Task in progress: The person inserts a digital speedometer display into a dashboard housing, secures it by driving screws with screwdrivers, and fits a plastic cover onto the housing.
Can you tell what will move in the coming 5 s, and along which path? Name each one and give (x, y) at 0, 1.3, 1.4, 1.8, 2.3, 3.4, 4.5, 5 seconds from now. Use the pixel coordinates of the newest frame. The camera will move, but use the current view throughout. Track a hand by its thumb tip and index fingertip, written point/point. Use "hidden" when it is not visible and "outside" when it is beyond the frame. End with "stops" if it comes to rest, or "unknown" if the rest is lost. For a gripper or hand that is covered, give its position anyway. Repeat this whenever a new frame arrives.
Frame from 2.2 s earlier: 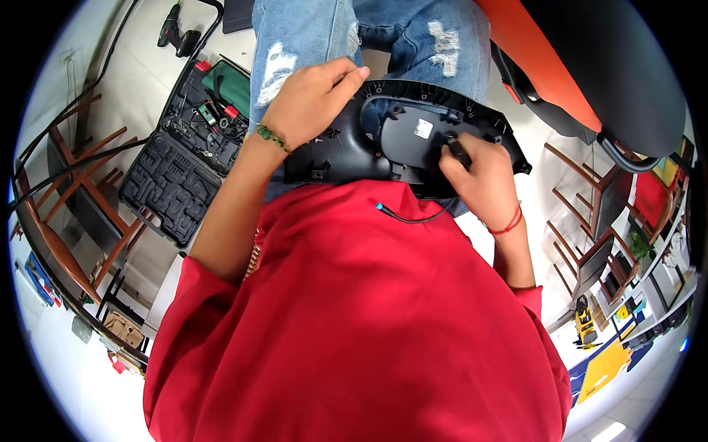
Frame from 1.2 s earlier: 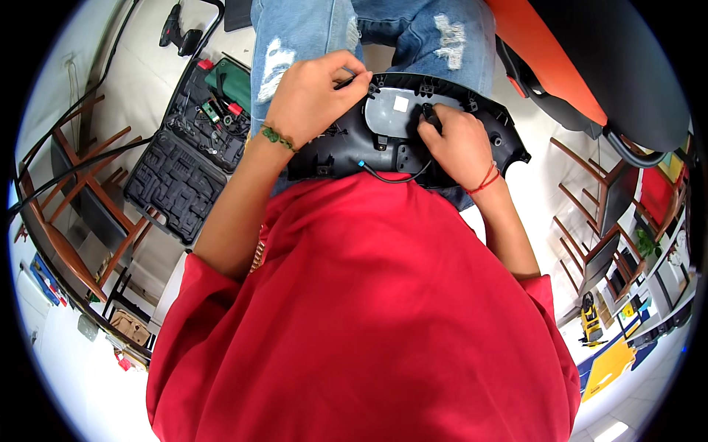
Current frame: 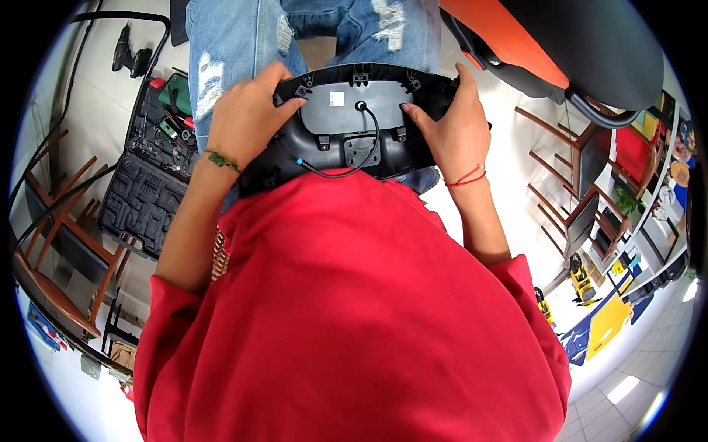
black L-shaped socket screwdriver: hidden hidden hidden hidden hidden (334, 93) (364, 107) (382, 147)
left hand: (298, 101)/(283, 83) (305, 91)/(282, 87) (302, 91)/(279, 87) (301, 90)/(276, 89) (299, 96)/(277, 89) (276, 144)/(284, 114) (252, 157)/(250, 139) (265, 165)/(264, 147)
right hand: (413, 107)/(459, 68) (401, 137)/(445, 67) (403, 138)/(443, 68) (414, 122)/(463, 70) (422, 89)/(460, 78) (334, 56)/(291, 51) (399, 114)/(382, 98) (414, 158)/(401, 146)

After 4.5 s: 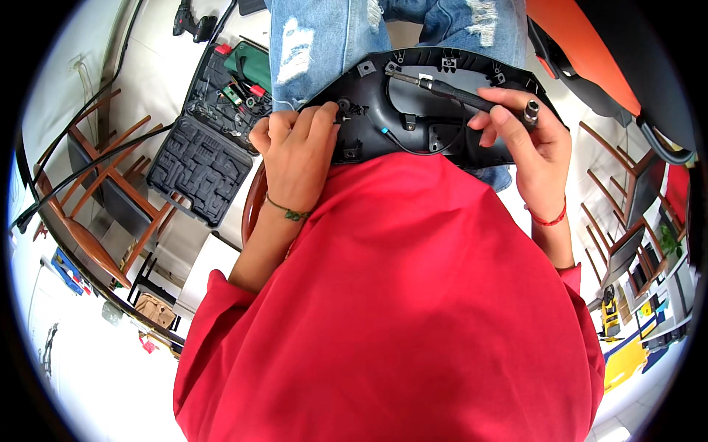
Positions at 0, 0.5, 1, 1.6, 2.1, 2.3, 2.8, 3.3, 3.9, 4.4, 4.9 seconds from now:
black L-shaped socket screwdriver: (465, 97) (475, 139) (471, 168) (470, 163) (472, 156) (477, 160) (430, 170) (426, 166) (418, 171) (420, 173) (425, 203)
small silver screw: hidden (362, 132) (398, 130) (395, 133) (393, 131) (404, 133) hidden hidden hidden hidden hidden
left hand: (333, 129)/(334, 111) (350, 139)/(354, 120) (392, 139)/(397, 121) (387, 142)/(392, 121) (386, 140)/(391, 122) (399, 140)/(405, 126) (406, 139)/(416, 125) (403, 135)/(414, 122) (396, 189)/(392, 152) (426, 241)/(449, 215) (433, 229)/(441, 200)
right hand: (498, 111)/(482, 92) (504, 156)/(494, 142) (500, 192)/(499, 180) (500, 181)/(493, 167) (504, 167)/(492, 157) (505, 174)/(497, 162) (432, 207)/(440, 180) (431, 197)/(436, 176) (416, 190)/(428, 170) (423, 188)/(418, 158) (419, 179)/(417, 159)

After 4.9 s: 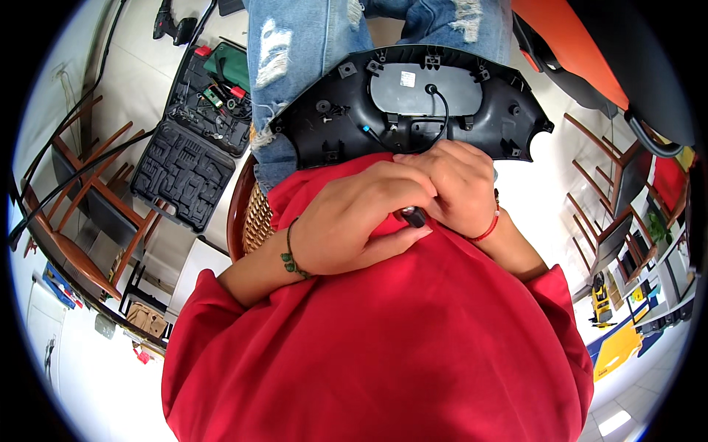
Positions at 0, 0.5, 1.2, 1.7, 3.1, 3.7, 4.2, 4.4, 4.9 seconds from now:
black L-shaped socket screwdriver: (410, 204) (409, 179) (411, 194) (418, 198) (428, 208) (435, 194) (430, 194) stops
left hand: (419, 231)/(426, 203) (415, 236)/(430, 203) (408, 226)/(434, 180) (407, 216)/(433, 186) (420, 203)/(443, 180) (423, 201)/(448, 178) (421, 195)/(443, 171) (418, 193)/(442, 168) (419, 189)/(439, 166)
right hand: (404, 180)/(401, 160) (409, 176)/(408, 159) (404, 182)/(404, 161) (408, 177)/(401, 147) (441, 224)/(425, 202) (427, 233)/(445, 215) (443, 220)/(439, 204) (427, 228)/(420, 199) (427, 206)/(425, 186)

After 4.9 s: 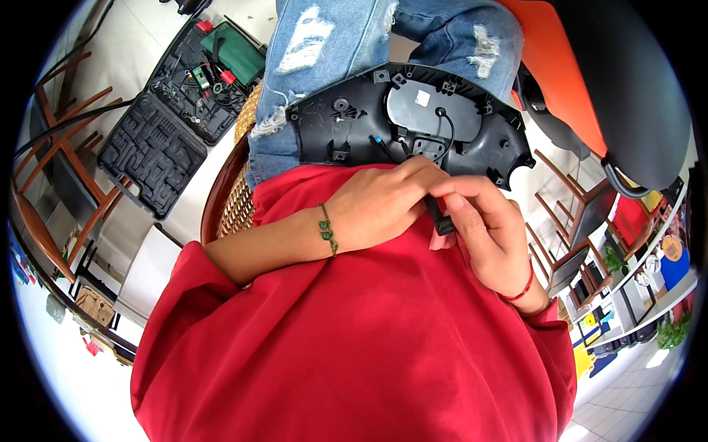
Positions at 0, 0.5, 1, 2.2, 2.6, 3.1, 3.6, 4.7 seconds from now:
black L-shaped socket screwdriver: (431, 204) (429, 200) (423, 203) (427, 206) (429, 198) (429, 200) (415, 205) (426, 187)
left hand: (417, 203)/(440, 184) (417, 208)/(440, 184) (420, 204)/(438, 183) (413, 206)/(440, 184) (418, 203)/(439, 181) (422, 209)/(441, 185) (416, 202)/(438, 182) (349, 168)/(363, 150)
right hand: (438, 219)/(436, 200) (424, 240)/(424, 216) (442, 225)/(437, 207) (453, 222)/(443, 207) (434, 237)/(429, 213) (433, 224)/(441, 204) (433, 243)/(438, 217) (412, 237)/(440, 219)

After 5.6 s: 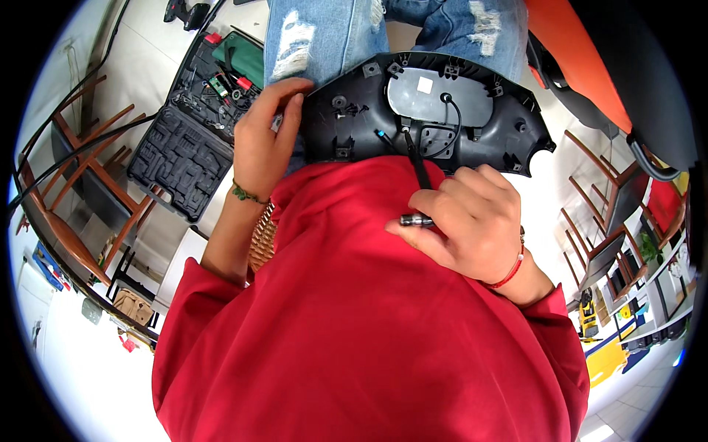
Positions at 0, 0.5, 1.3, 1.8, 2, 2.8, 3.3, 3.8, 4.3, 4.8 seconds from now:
black L-shaped socket screwdriver: (421, 175) (435, 195) (464, 190) (478, 191) (484, 189) (518, 185) (535, 215) (528, 212) (527, 210) (533, 214)
left hand: (298, 100)/(303, 86) (334, 139)/(348, 115) (333, 139)/(354, 118) (331, 142)/(352, 121) (329, 139)/(354, 121) (410, 155)/(417, 136) (485, 150)/(490, 147) (484, 143)/(490, 144) (483, 145)/(488, 146) (494, 150)/(505, 159)
right hand: (407, 219)/(427, 203) (426, 233)/(445, 222) (451, 219)/(474, 209) (466, 227)/(486, 219) (472, 226)/(495, 218) (523, 219)/(540, 214) (555, 259)/(558, 248) (544, 246)/(550, 242) (544, 242)/(551, 239) (548, 248)/(553, 242)

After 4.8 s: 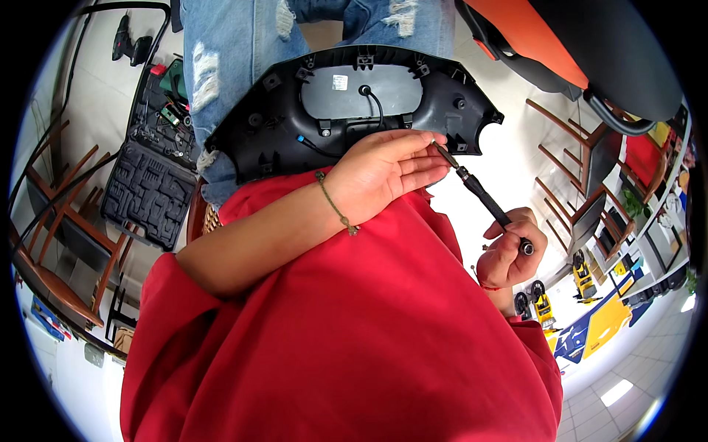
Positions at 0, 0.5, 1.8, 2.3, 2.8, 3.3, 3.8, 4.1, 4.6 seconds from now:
black L-shaped socket screwdriver: (482, 196) (457, 175) (443, 178) (442, 176) (439, 177) (446, 177) (440, 181) (435, 181) (434, 181)
small silver screw: (433, 141) (417, 134) hidden hidden hidden hidden hidden hidden hidden
left hand: (426, 134)/(443, 141) (414, 131)/(435, 136) (429, 140)/(447, 163) (442, 150)/(450, 175) (441, 149)/(443, 168) (439, 152)/(436, 161) (438, 148)/(432, 160) stops
right hand: (506, 230)/(511, 223) (467, 199)/(477, 194) (446, 217)/(469, 205) (442, 224)/(471, 200) (451, 215)/(458, 189) (457, 209)/(472, 191) (437, 222)/(463, 193) (416, 238)/(430, 207) (433, 224)/(443, 189)

